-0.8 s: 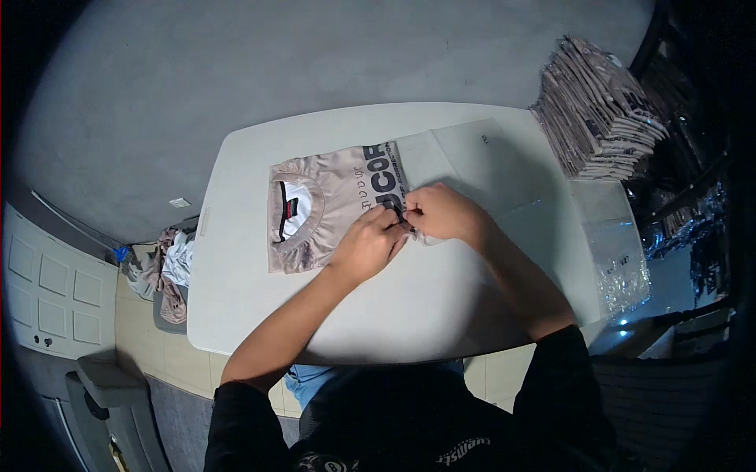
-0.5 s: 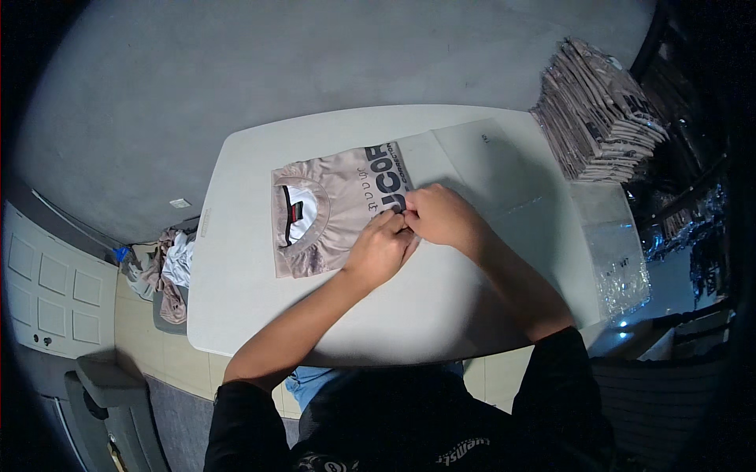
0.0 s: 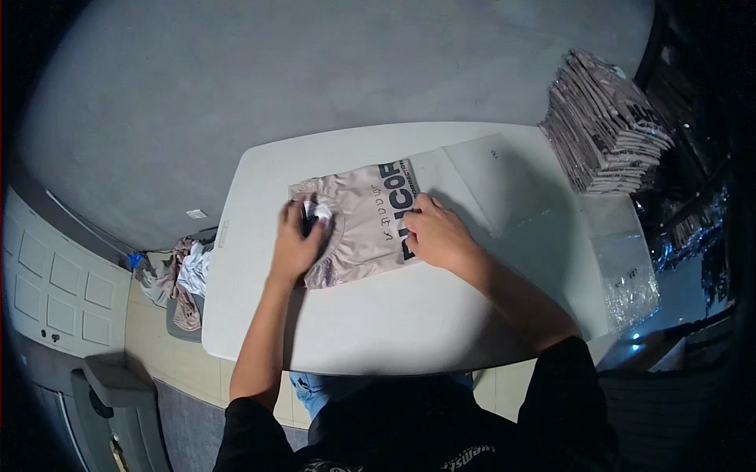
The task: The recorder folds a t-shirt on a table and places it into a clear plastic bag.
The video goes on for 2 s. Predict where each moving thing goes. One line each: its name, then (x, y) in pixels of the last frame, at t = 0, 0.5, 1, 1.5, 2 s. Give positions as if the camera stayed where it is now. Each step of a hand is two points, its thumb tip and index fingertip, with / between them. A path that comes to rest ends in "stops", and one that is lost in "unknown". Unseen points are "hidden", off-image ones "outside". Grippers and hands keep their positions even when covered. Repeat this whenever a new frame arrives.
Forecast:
folded beige printed t-shirt: (354, 224) (365, 222) (373, 222) (370, 221) (385, 217)
left hand: (328, 222)/(311, 199) (365, 247)/(365, 206) (367, 249)/(374, 209) (332, 221)/(312, 207) (339, 214)/(338, 186)
right hand: (416, 236)/(420, 230) (418, 232)/(418, 219) (407, 233)/(405, 212) stops

